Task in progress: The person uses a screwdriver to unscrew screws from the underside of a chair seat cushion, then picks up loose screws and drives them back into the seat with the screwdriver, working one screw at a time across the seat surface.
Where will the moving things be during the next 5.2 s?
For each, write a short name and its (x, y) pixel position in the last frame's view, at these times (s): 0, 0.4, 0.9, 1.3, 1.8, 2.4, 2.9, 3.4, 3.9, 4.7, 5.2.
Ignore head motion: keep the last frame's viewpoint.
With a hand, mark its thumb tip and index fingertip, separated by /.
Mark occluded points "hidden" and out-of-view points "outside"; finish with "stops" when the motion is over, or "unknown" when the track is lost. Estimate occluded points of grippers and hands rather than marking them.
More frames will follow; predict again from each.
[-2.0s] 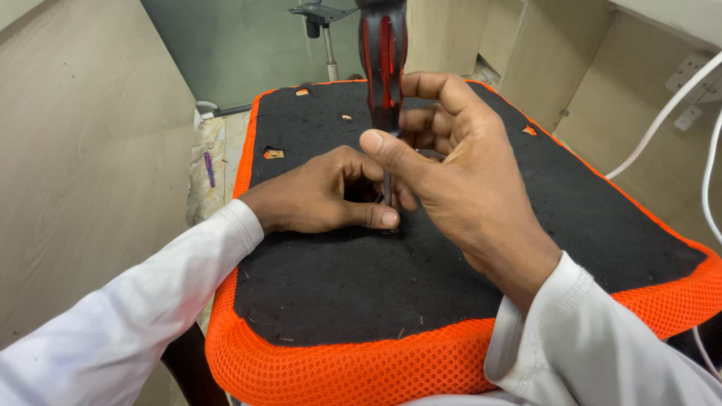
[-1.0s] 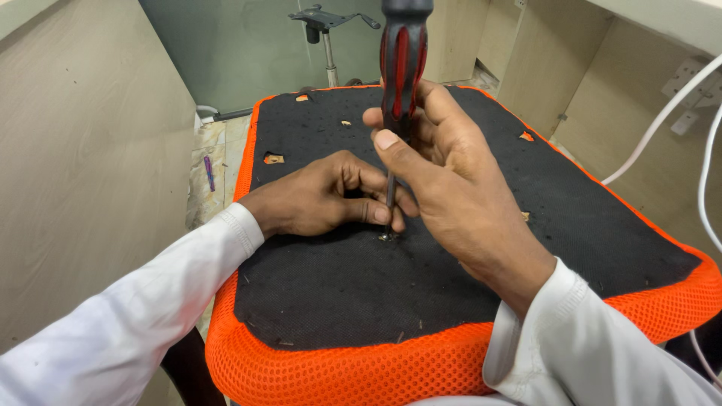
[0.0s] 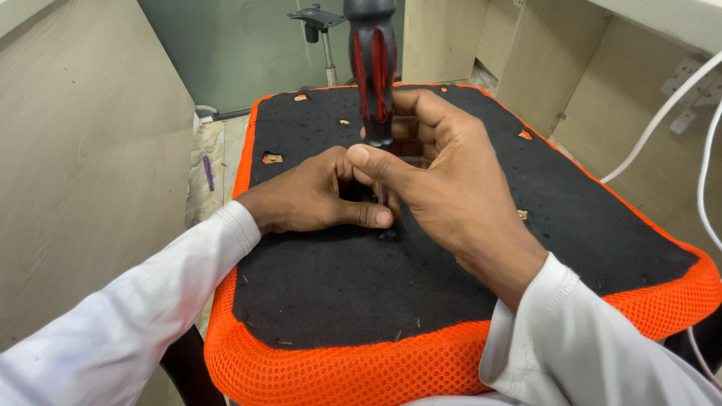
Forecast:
red and black screwdriver: (377, 115) (366, 112) (405, 110) (401, 111) (349, 112) (320, 111) (342, 114) (346, 114) (338, 115) (329, 118) (356, 115)
black screw: (384, 230) (383, 229) (381, 229) (361, 230) hidden hidden (353, 228) (354, 230) (352, 230) hidden hidden
left hand: (390, 223)/(393, 209) (385, 217)/(401, 184) (395, 213)/(386, 230) (372, 212)/(363, 231) (347, 213)/(352, 211) (354, 209)/(353, 225) (355, 213)/(359, 226) (358, 217)/(362, 225) (357, 218)/(363, 229) (358, 225)/(363, 229) (358, 223)/(351, 228)
right hand: (357, 151)/(367, 109) (334, 142)/(344, 104) (379, 120)/(387, 113) (372, 122)/(389, 113) (327, 129)/(352, 119) (332, 132)/(326, 107) (324, 143)/(336, 117) (323, 139)/(345, 105) (342, 128)/(340, 101) (341, 127)/(330, 98) (335, 127)/(337, 116)

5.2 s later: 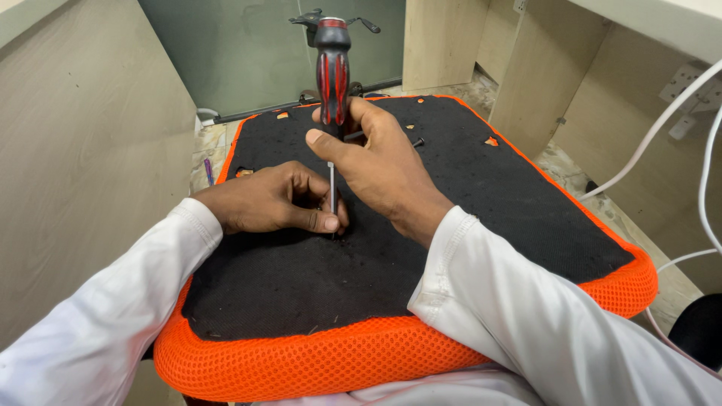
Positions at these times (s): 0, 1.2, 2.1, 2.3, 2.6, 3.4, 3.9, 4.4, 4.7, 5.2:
red and black screwdriver: (333, 120) (312, 118) (304, 122) (306, 123) (320, 118) (313, 117) stops
left hand: (336, 227)/(331, 232) (338, 226)/(345, 225) (336, 233)/(340, 236) (336, 230)/(339, 227) (337, 226)/(348, 230) (336, 228)/(344, 235) (333, 226)/(337, 231) (335, 232)/(342, 231) (335, 232)/(341, 235) (341, 236)/(344, 230)
right hand: (309, 133)/(314, 121) (308, 135)/(303, 106) (309, 145)/(312, 101) (291, 162)/(294, 117) (319, 122)/(306, 98) (306, 135)/(305, 98) (308, 136)/(302, 106) (296, 145)/(298, 123) (311, 128)/(305, 109) (299, 144)/(307, 113)

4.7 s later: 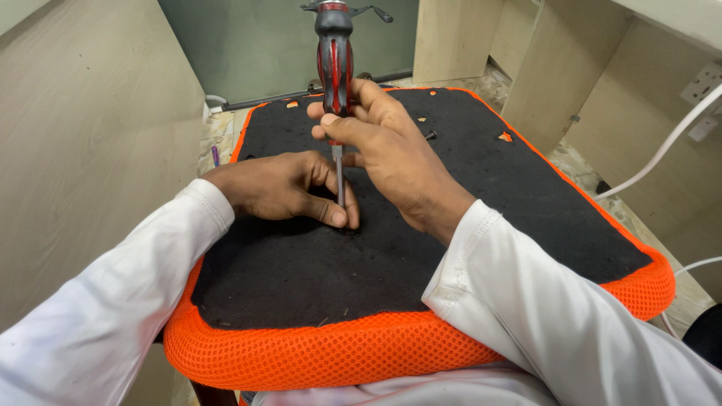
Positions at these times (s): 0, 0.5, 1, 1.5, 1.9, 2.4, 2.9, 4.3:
right hand: (329, 117)/(322, 98) (316, 134)/(324, 102) (314, 135)/(323, 97) (333, 114)/(318, 92) (309, 142)/(329, 113) (327, 123)/(328, 88) (329, 122)/(323, 91) (329, 114)/(326, 84)

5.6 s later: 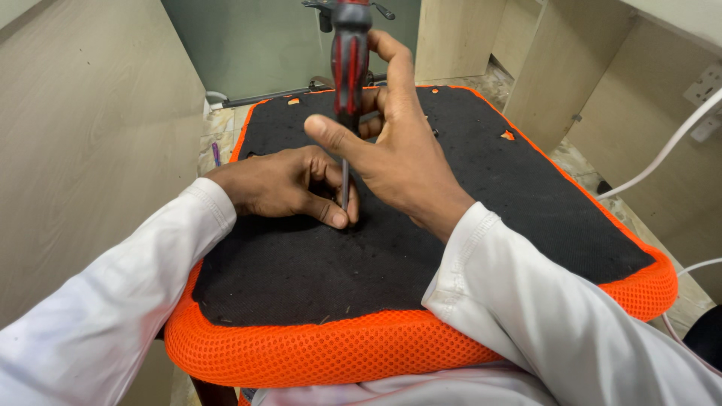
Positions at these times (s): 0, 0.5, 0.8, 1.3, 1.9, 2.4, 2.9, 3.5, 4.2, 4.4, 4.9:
right hand: (314, 124)/(371, 34) (336, 115)/(384, 13) (315, 132)/(398, 16) (347, 121)/(385, 17) (320, 112)/(333, 74) (323, 126)/(327, 94) (344, 120)/(355, 69) (306, 135)/(333, 83) (314, 135)/(339, 89) (323, 116)/(332, 88) (313, 140)/(342, 101)

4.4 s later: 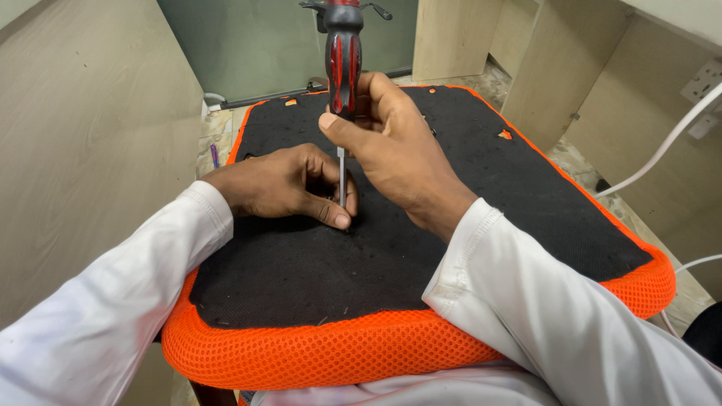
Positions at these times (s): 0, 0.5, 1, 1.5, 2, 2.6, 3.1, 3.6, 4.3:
left hand: (348, 229)/(349, 222) (344, 220)/(346, 212) (347, 223)/(343, 222) (344, 218)/(344, 220) (347, 223)/(339, 225) (344, 220)/(356, 216) (346, 231)/(359, 218) (339, 230)/(357, 213) (332, 197)/(359, 186)
right hand: (323, 116)/(331, 88) (312, 140)/(341, 100) (336, 109)/(324, 91) (318, 109)/(329, 97) (308, 128)/(331, 93) (325, 125)/(340, 83) (324, 112)/(322, 90) (309, 127)/(331, 88) (331, 116)/(338, 91)

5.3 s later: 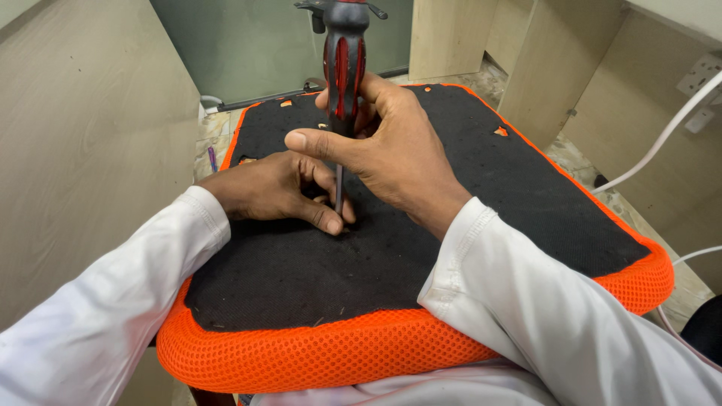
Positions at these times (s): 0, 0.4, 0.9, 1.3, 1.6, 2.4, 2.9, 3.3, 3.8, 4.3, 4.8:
red and black screwdriver: (342, 106) (341, 103) (328, 106) (327, 102) (323, 101) (343, 105) (332, 102) (322, 104) (330, 101) (327, 105) (329, 100)
right hand: (290, 139)/(322, 103) (338, 112)/(324, 73) (300, 137)/(319, 84) (318, 131)/(319, 81) (309, 138)/(331, 82) (307, 133)/(329, 98) (318, 130)/(312, 92) (304, 143)/(323, 90) (325, 118)/(313, 82) (298, 147)/(323, 103) (315, 131)/(336, 86)

